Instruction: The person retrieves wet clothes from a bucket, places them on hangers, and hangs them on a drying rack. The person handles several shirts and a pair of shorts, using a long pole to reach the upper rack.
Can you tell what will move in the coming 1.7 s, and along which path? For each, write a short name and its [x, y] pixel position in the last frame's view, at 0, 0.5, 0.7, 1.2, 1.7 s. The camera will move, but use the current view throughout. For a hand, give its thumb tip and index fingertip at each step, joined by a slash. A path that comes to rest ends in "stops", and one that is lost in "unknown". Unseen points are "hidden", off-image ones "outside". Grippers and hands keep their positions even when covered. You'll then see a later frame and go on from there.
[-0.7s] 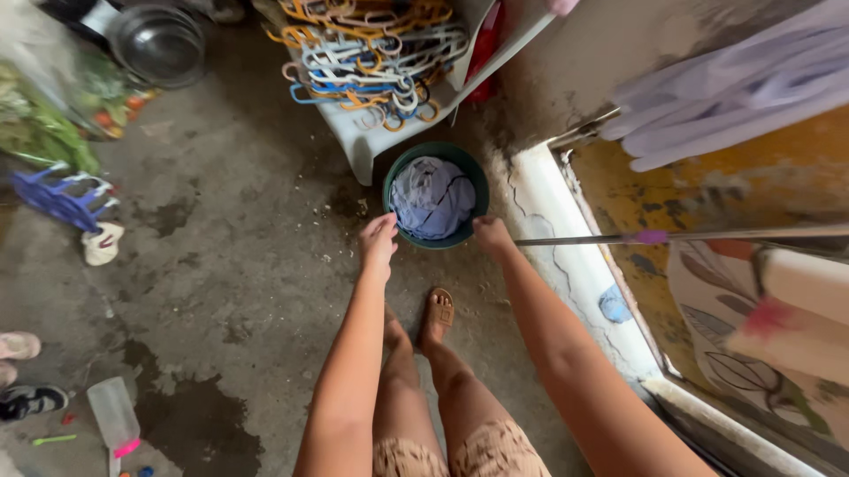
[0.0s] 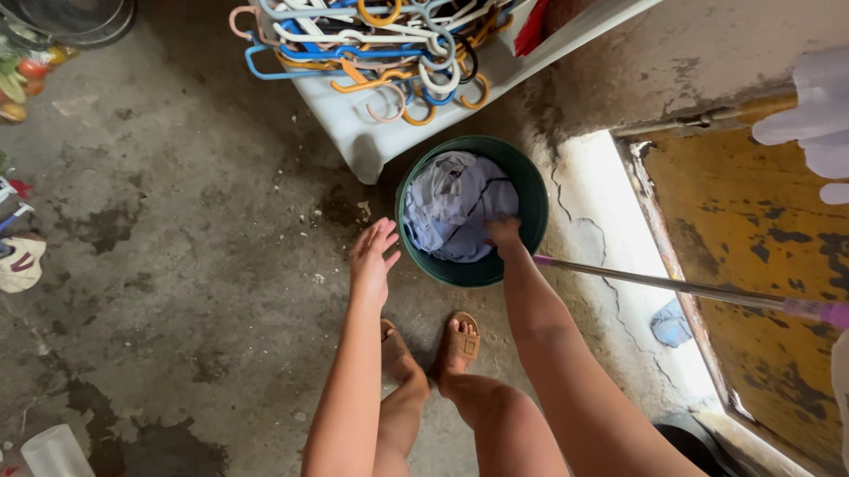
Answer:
light blue garment: [478, 216] [482, 223] [499, 241] [600, 338] outside
left hand: [382, 227]/[386, 220] [395, 255]/[397, 240] [417, 282]/[407, 255] [576, 380]/[543, 325] [673, 272]/[617, 214]
right hand: [484, 219]/[502, 209] [522, 237]/[513, 230] [531, 252]/[522, 243] outside/[779, 339] unknown

